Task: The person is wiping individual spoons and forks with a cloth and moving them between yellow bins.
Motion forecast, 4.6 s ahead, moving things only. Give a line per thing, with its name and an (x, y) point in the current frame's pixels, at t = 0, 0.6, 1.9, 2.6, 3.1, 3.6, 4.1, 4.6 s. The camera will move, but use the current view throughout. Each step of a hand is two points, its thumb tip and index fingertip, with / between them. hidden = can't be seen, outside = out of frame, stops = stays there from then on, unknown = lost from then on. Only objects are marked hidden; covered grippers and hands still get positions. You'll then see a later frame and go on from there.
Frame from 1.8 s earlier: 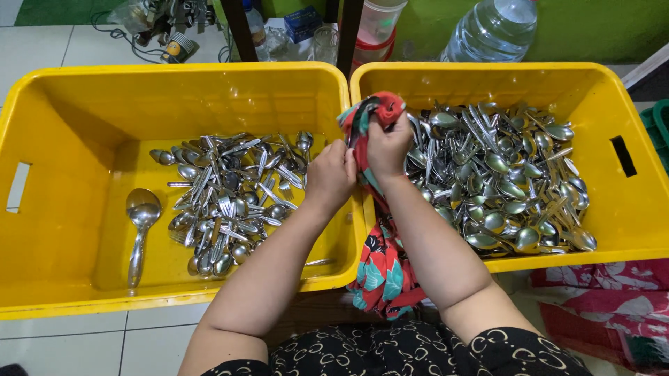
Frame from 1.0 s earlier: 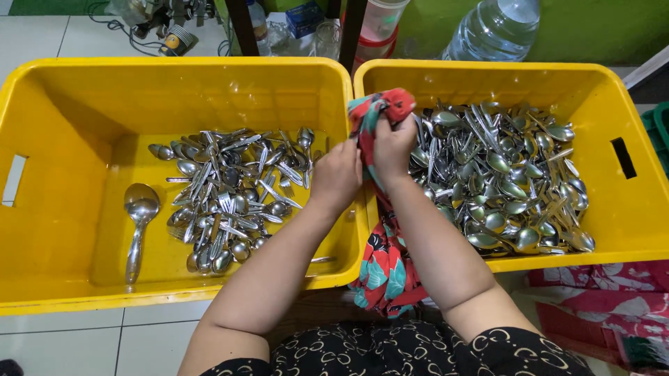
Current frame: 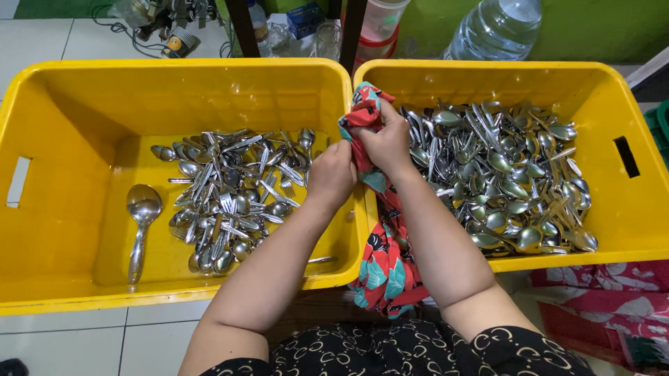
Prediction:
red floral cloth: (384, 207) (381, 211) (383, 211) (383, 207) (381, 208) (384, 218) (379, 220) (374, 218)
small bunch of steel spoons: hidden hidden hidden (385, 92) (373, 97) (323, 120) (315, 134) (294, 136)
left hand: (349, 162)/(346, 160) (352, 154)/(347, 158) (357, 156)/(354, 164) (358, 141)/(333, 121) (354, 136)/(353, 143) (327, 120)/(323, 136) (305, 113)/(311, 134) (268, 97)/(284, 118)
right hand: (353, 125)/(357, 108) (378, 117)/(365, 116) (392, 108)/(386, 119) (371, 118)/(372, 100) (366, 112)/(367, 118) (333, 140)/(337, 147) (323, 151)/(331, 158) (321, 171)/(326, 175)

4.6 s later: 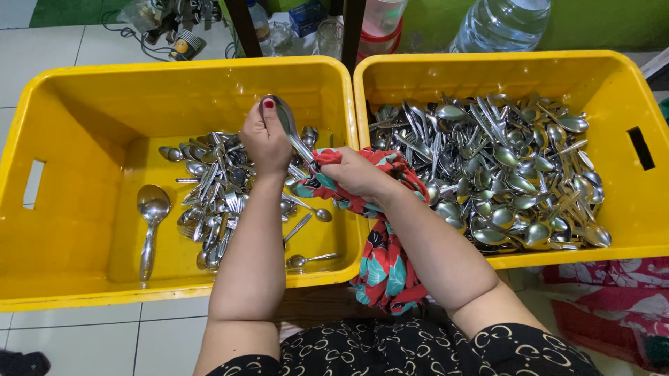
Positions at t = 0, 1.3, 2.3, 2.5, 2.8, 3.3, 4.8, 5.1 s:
red floral cloth: (376, 217) (384, 196) (389, 177) (411, 167) (380, 204) (379, 187) (362, 175) (359, 192)
left hand: (268, 98)/(285, 118) (301, 113)/(303, 117) (304, 110)/(302, 104) (321, 114)/(317, 98) (341, 136)/(325, 101) (281, 112)/(303, 111) (280, 109)/(292, 111) (268, 106)/(280, 103)
right hand: (323, 170)/(328, 174) (389, 113)/(396, 128) (424, 80)/(404, 94) (483, 86)/(463, 70) (355, 143)/(337, 115) (365, 146)/(371, 134) (340, 233)/(322, 218) (338, 175)/(334, 164)

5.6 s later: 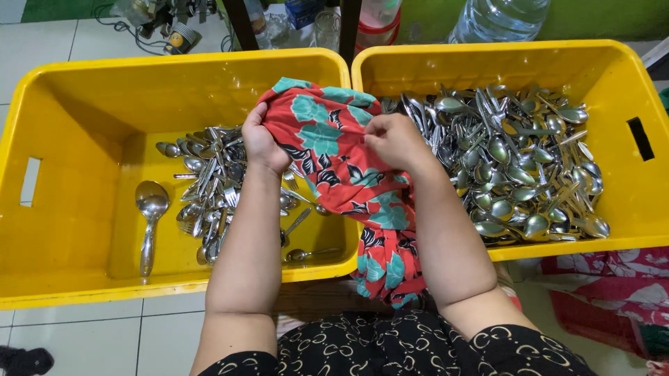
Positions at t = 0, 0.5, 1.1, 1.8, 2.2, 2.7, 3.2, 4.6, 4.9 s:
red floral cloth: (358, 178) (361, 177) (369, 172) (378, 171) (384, 168) (377, 180) (381, 177) (390, 165) (391, 164)
left hand: (263, 98)/(281, 95) (260, 97)/(281, 95) (267, 96)/(290, 100) (312, 117)/(270, 87) (312, 114)/(317, 116) (303, 99)/(303, 97) (314, 111)/(323, 105) (350, 127)/(324, 104) (342, 135)/(349, 118)
right hand: (366, 143)/(365, 138) (394, 121)/(385, 108) (415, 86)/(416, 97) (453, 104)/(440, 51) (463, 116)/(452, 36) (381, 137)/(381, 117) (413, 84)/(410, 88) (421, 83)/(392, 76) (477, 80)/(449, 68)

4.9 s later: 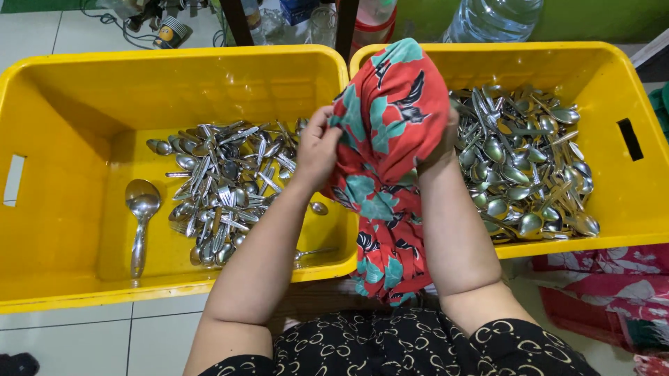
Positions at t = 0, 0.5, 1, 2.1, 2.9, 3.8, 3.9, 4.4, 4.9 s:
red floral cloth: (387, 162) (392, 159) (449, 164) (398, 168) (400, 167) (401, 168) (401, 170) (399, 176) (386, 171)
steel spoon: hidden hidden hidden hidden hidden (300, 168) (301, 165) (307, 151) (314, 134)
left hand: (338, 132)/(346, 115) (340, 119)/(327, 95) (360, 145)/(360, 136) (304, 196)/(284, 189) (318, 196)/(317, 191) (298, 165)/(293, 161) (301, 168)/(299, 165) (320, 171)/(315, 170) (317, 137)/(305, 129)
right hand: (472, 79)/(444, 67) (584, 95)/(553, 70) (465, 91)/(496, 62) (339, 129)/(344, 110) (334, 128)/(334, 115) (337, 129)/(334, 117) (342, 123)/(339, 114) (353, 117)/(348, 119) (405, 93)/(386, 100)

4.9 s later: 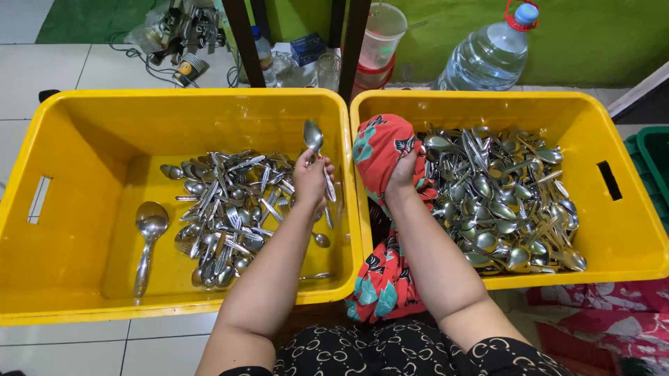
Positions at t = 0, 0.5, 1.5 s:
left hand: (322, 160)/(311, 152) (356, 161)/(358, 154) (360, 171)/(367, 176)
right hand: (404, 124)/(387, 129) (364, 151)/(370, 129) (372, 147)/(378, 125)

